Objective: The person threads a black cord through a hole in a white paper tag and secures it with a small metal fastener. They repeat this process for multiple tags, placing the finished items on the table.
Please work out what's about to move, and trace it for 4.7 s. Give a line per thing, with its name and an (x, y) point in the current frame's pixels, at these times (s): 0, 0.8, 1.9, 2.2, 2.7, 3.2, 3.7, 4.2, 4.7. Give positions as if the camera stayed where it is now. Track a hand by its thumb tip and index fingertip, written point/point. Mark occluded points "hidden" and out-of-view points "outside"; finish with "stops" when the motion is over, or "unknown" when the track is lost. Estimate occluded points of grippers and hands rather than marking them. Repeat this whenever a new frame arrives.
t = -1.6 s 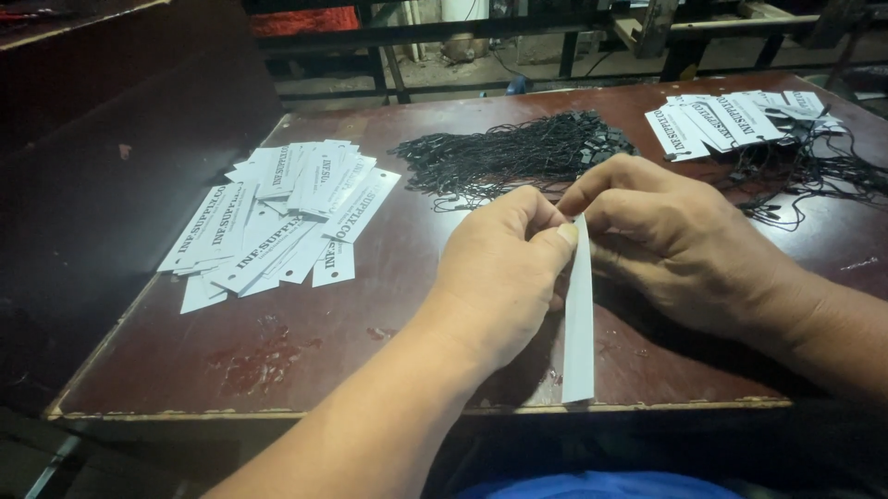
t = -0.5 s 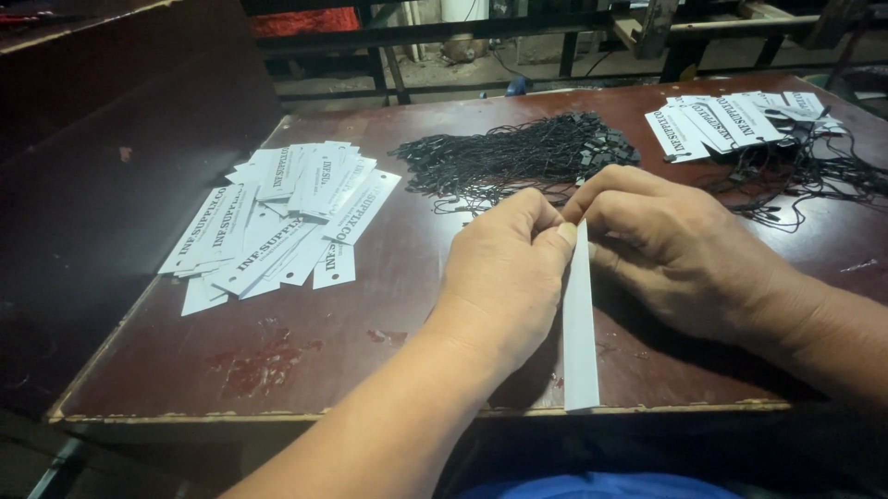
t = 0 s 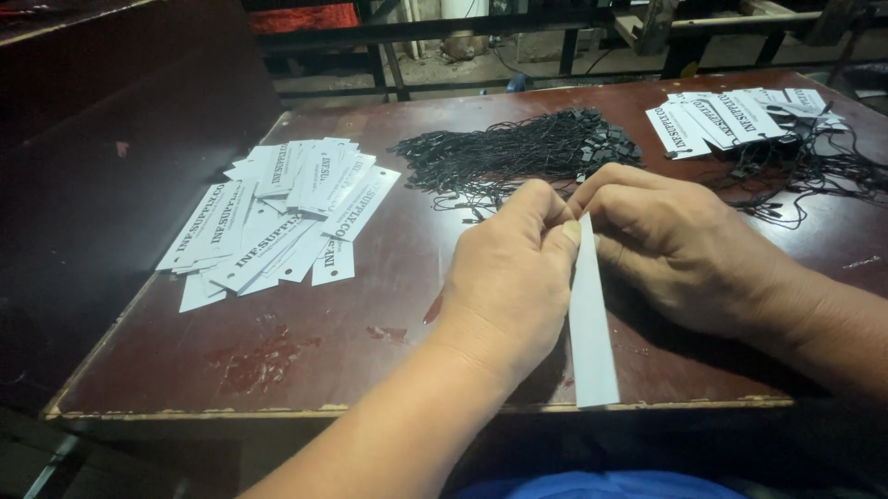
white paper tag: (591, 313) (590, 314) (623, 306) (633, 306) (581, 297) (608, 307) (612, 292) (603, 301) (603, 302)
black cord with fastener: hidden hidden hidden hidden hidden hidden (554, 229) (566, 235) (533, 227)
left hand: (569, 226)/(565, 246) (569, 227)/(570, 244) (567, 227)/(567, 250) (560, 225)/(557, 251) (534, 222)/(541, 242) (540, 223)/(547, 243) (520, 217)/(528, 237) (526, 223)/(537, 244) (498, 206)/(510, 216)
right hand: (583, 239)/(581, 239) (576, 246)/(580, 242) (577, 236)/(574, 235) (571, 246)/(570, 241) (585, 258)/(555, 247) (588, 255)/(561, 247) (595, 232)/(607, 246) (597, 210)/(592, 197) (562, 298)/(536, 216)

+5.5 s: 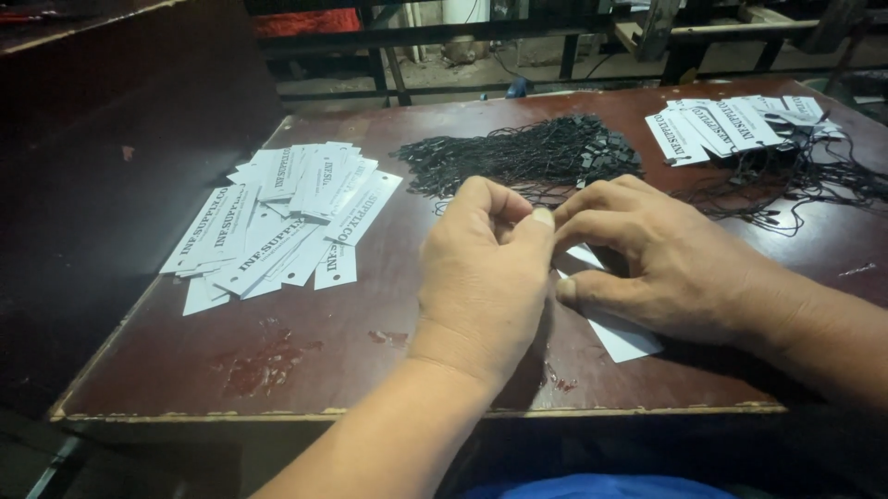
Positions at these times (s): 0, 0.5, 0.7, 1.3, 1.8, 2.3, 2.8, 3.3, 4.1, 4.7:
white paper tag: (608, 304) (608, 301) (606, 300) (602, 274) (588, 260) (588, 254) (583, 245) (586, 239) (594, 225) (602, 230)
black cord with fastener: (552, 263) (537, 262) (532, 262) (519, 254) (509, 258) (489, 265) (479, 257) (476, 251) (461, 239) (456, 235)
left hand: (539, 216)/(533, 229) (535, 259)/(517, 256) (517, 264)/(495, 284) (498, 261)/(483, 272) (497, 272)/(480, 287) (462, 273)/(445, 303) (456, 262)/(432, 281) (449, 258)/(430, 286) (418, 256)/(413, 277) (386, 238)/(389, 278)
right hand: (559, 294)/(550, 264) (562, 285)/(549, 254) (562, 286)/(547, 256) (570, 270)/(554, 241) (578, 263)/(565, 248) (579, 254)/(565, 244) (586, 250)/(574, 244) (583, 241)/(591, 229) (603, 214)/(612, 222) (620, 226)/(603, 221)

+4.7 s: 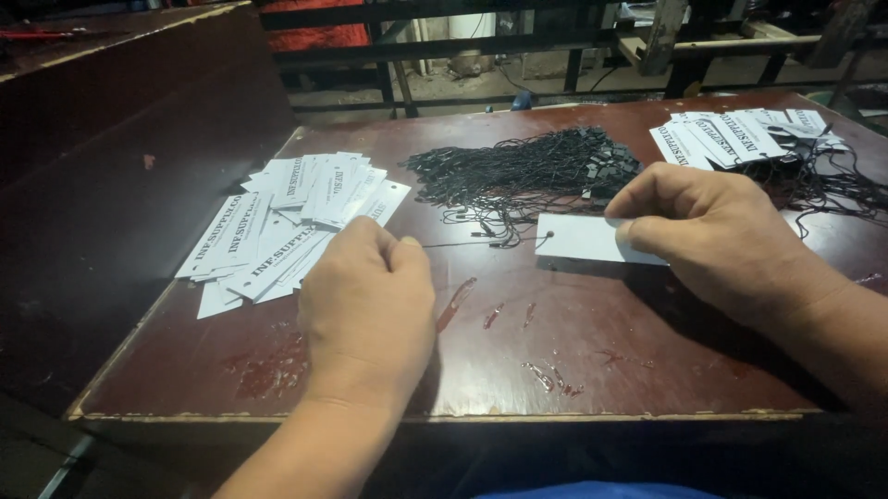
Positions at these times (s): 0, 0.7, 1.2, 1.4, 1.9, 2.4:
white paper tag: (608, 240) (609, 222) (596, 238) (592, 231) (581, 153) (744, 121)
black cord with fastener: (465, 244) (558, 252) (393, 318) (413, 323) (407, 322) hidden
left hand: (397, 246)/(399, 285) (399, 240)/(398, 271) (571, 242)/(537, 195) (555, 248)/(540, 280) (542, 223)/(554, 268) (551, 263)/(565, 285)
right hand: (626, 237)/(609, 231) (643, 222)/(630, 200) (617, 224)/(615, 204) (630, 211)/(634, 181) (603, 317)/(542, 205) (670, 172)/(694, 140)

